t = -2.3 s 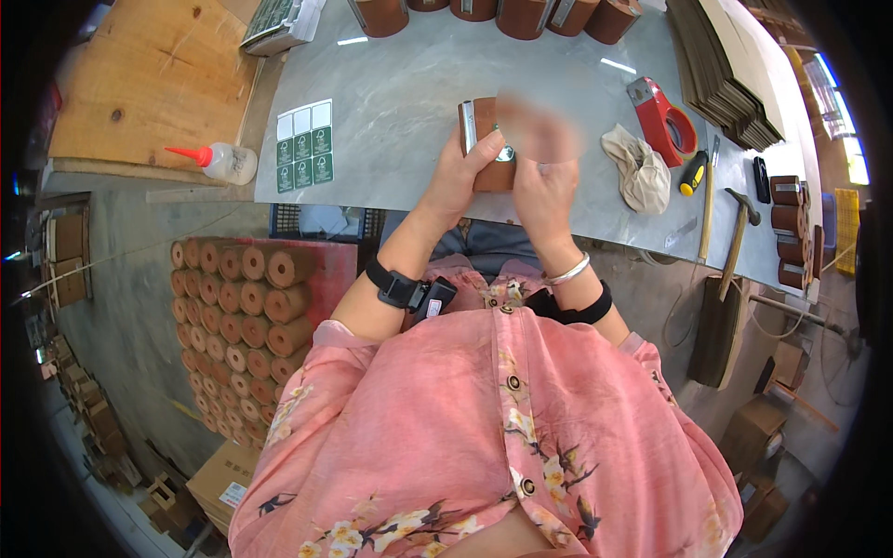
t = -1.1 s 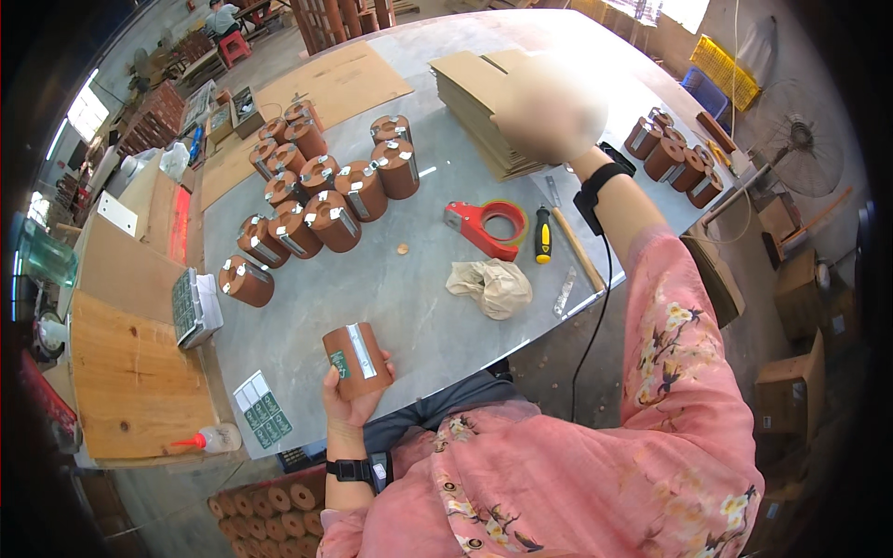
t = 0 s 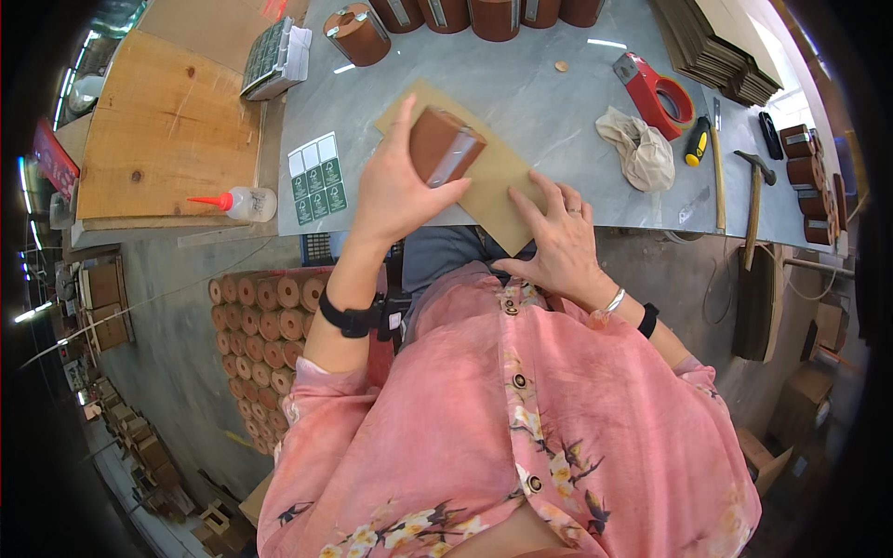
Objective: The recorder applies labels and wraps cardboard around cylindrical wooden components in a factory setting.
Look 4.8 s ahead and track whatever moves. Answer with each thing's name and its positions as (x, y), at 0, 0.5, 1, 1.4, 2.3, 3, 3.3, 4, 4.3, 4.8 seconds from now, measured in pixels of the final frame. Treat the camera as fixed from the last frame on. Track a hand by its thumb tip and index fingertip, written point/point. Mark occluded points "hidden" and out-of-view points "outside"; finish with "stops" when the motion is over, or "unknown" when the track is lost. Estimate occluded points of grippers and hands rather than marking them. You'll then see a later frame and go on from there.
brown wooden cylinder with metal strips: (444, 148) (467, 142) (452, 142) (446, 132) hidden hidden hidden hidden hidden hidden
tan cardboard strip: (476, 176) (472, 179) (473, 177) (473, 172) (438, 130) (447, 134) (455, 133) (455, 140) (451, 123) (469, 121)
left hand: (463, 178)/(409, 96) (476, 178)/(452, 119) (454, 151)/(432, 121) (442, 133)/(428, 110) (438, 119)/(446, 106) (424, 112)/(441, 113) (431, 112)/(442, 113) (438, 109)/(450, 110) (422, 118)/(407, 116) (452, 122)/(464, 124)
right hand: (510, 259)/(518, 196) (535, 240)/(516, 194) (537, 238)/(516, 196) (537, 238)/(517, 195) (439, 111)/(431, 105) (439, 110)/(438, 107) (442, 106)/(451, 100) (442, 180)/(434, 128) (436, 156)/(443, 108) (423, 116)/(449, 98)

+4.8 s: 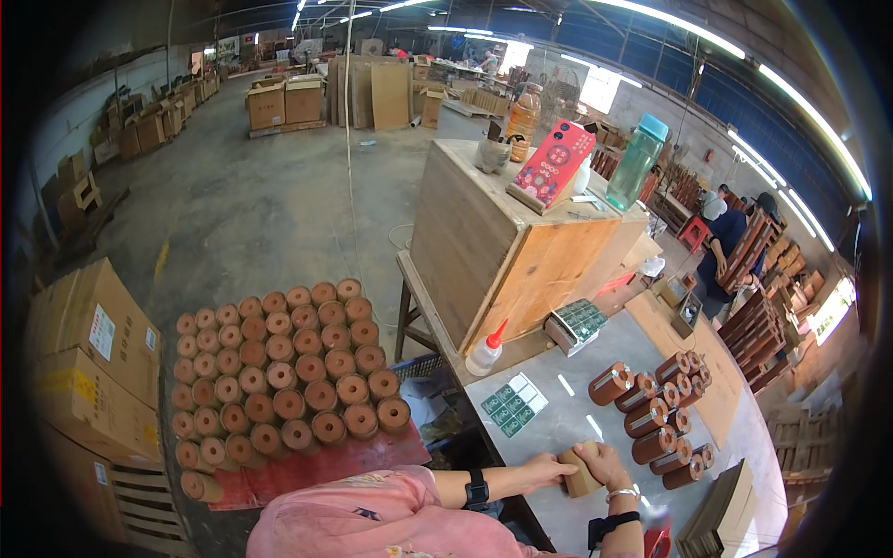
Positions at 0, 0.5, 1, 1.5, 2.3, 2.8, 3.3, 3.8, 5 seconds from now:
tan cardboard strip: (579, 473) (567, 488) (564, 492) (565, 489) (574, 484) (562, 492) (564, 501) (553, 520) (568, 501)
left hand: (578, 466)/(570, 469) (576, 483)/(574, 474) (572, 492)/(576, 472) (569, 499)/(578, 461) (570, 496)/(589, 452) (562, 516)/(589, 458) (551, 522)/(590, 468) (534, 528)/(592, 491) (572, 487)/(573, 476)
right hand: (576, 449)/(585, 453) (592, 462)/(578, 468) (592, 470)/(577, 468) (574, 485)/(586, 472) (571, 480)/(593, 469) (581, 493)/(582, 471) (584, 497)/(591, 483) (565, 510)/(563, 505) (578, 516)/(596, 495)

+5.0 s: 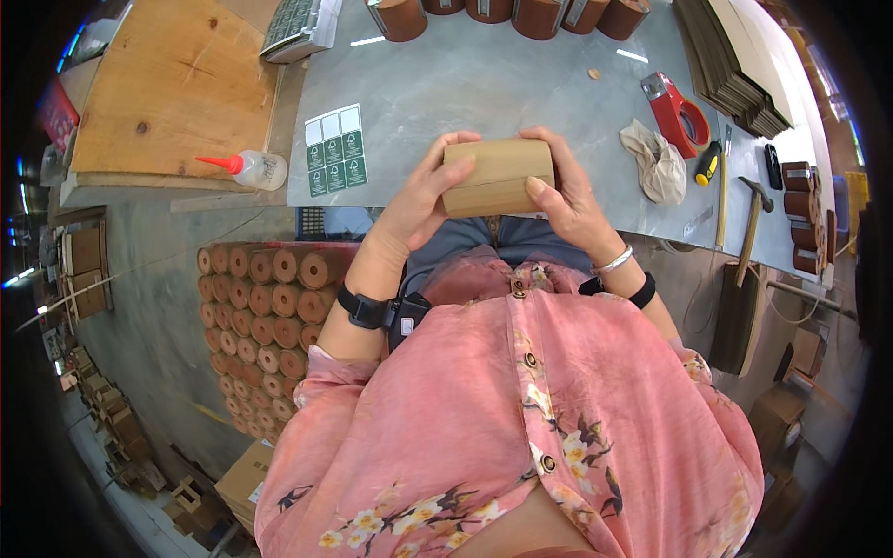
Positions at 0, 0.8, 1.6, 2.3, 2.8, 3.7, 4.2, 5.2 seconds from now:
brown wooden cylinder with metal strips: hidden hidden hidden (500, 158) (491, 139) (493, 132) (504, 126) (506, 110)
tan cardboard strip: (498, 177) (493, 173) (499, 165) (488, 122) (485, 132) (492, 115) (498, 155) (505, 152)
left hand: (475, 166)/(473, 139) (481, 158)/(475, 143) (474, 143)/(475, 143) (459, 139)/(403, 94) (484, 153)/(453, 112) (487, 165)/(467, 110) (488, 150)/(483, 92) (494, 138)/(485, 67)
right hand: (531, 182)/(527, 133) (528, 178)/(549, 166) (538, 176)/(561, 171) (537, 187)/(560, 186) (538, 187)/(552, 178) (540, 196)/(558, 190) (549, 207)/(541, 200) (560, 213)/(547, 205)

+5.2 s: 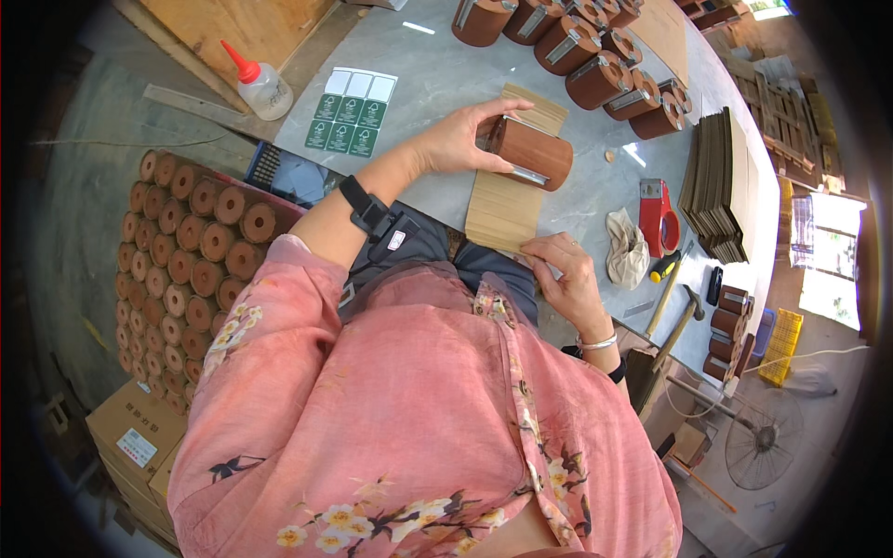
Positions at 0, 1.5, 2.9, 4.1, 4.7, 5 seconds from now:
brown wooden cylinder with metal strips: (530, 153) hidden hidden hidden hidden (507, 169)
tan cardboard strip: (511, 188) (526, 143) (514, 160) (514, 167) (522, 164) (525, 162)
left hand: (508, 172)/(532, 108) (505, 120)/(521, 122) (513, 123)/(504, 98) (524, 126)/(515, 104) (521, 134)/(522, 131) (520, 134)/(520, 134)
right hand: (535, 262)/(528, 251) (558, 131)/(561, 133) (490, 201)/(519, 147) (504, 200)/(529, 147) (518, 184)/(536, 142) (512, 199)/(539, 153)

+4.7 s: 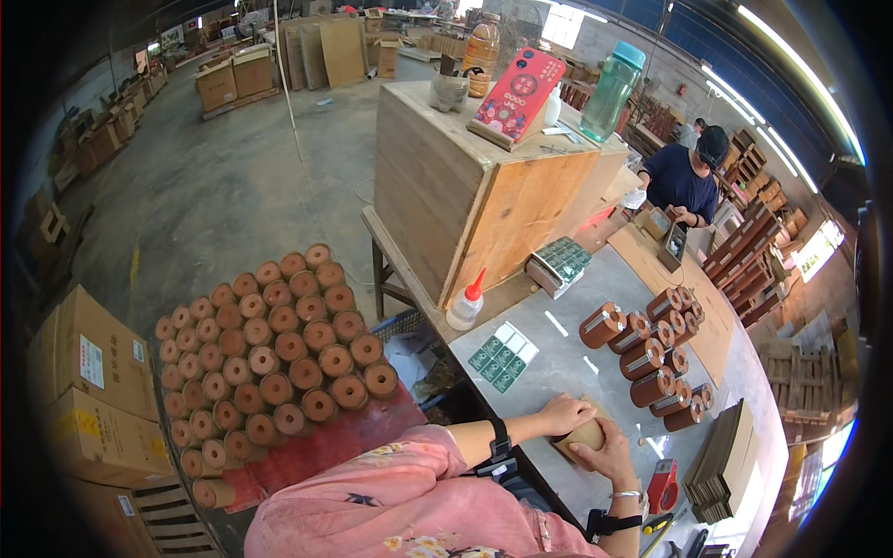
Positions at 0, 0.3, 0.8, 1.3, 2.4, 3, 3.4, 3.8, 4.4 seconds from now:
brown wooden cylinder with metal strips: hidden (570, 435) (566, 443) (583, 452) (582, 452) (581, 452) (581, 452) (581, 453) (572, 439)
tan cardboard strip: (582, 434) (584, 433) (583, 440) (563, 463) (554, 472) (553, 472) (553, 472) (551, 474) (547, 466)
left hand: (589, 413)/(588, 412) (588, 413)/(585, 414) (576, 440)/(587, 431) (565, 462)/(586, 431) (559, 464)/(585, 428) (558, 464)/(586, 428) (559, 463)/(585, 428) (555, 468)/(588, 429) (550, 453)/(580, 419)
right hand: (576, 446)/(597, 421) (568, 454)/(598, 428) (562, 465)/(595, 437) (551, 503)/(561, 497) (535, 514)/(550, 489) stops

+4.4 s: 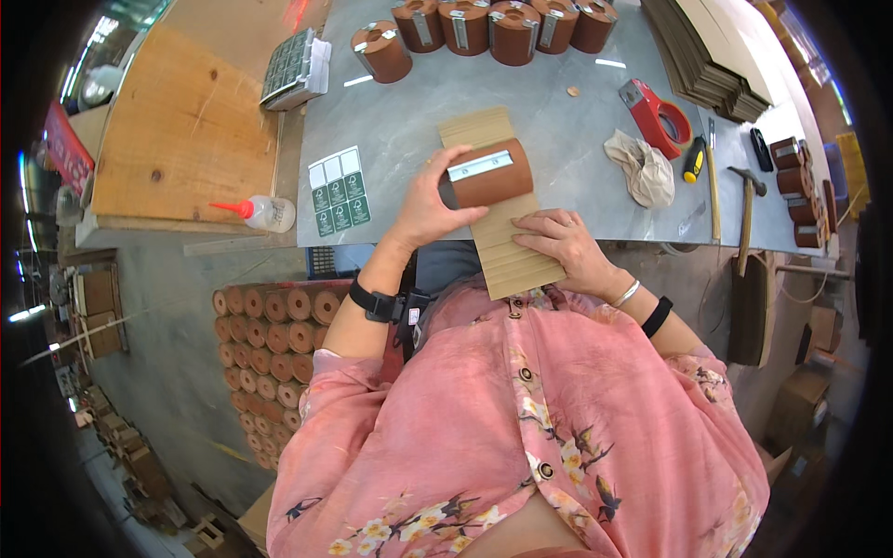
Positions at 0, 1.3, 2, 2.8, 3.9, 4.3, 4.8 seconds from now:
brown wooden cylinder with metal strips: (487, 174) (477, 154) (478, 153) hidden hidden hidden hidden
tan cardboard strip: (501, 219) (492, 214) (492, 215) (486, 157) (503, 142) (504, 156) (504, 158)
left hand: (483, 209)/(469, 149) (472, 182)/(463, 128) (470, 180)/(461, 126) (463, 141)/(475, 129) (492, 134)/(489, 130) (493, 128)/(473, 123) (509, 141)/(493, 133)
right hand: (542, 269)/(517, 238) (534, 269)/(515, 245) (529, 273)/(514, 246) (507, 150)/(501, 138) (515, 120)/(512, 94) (510, 140)/(491, 130) (509, 128)/(494, 126)

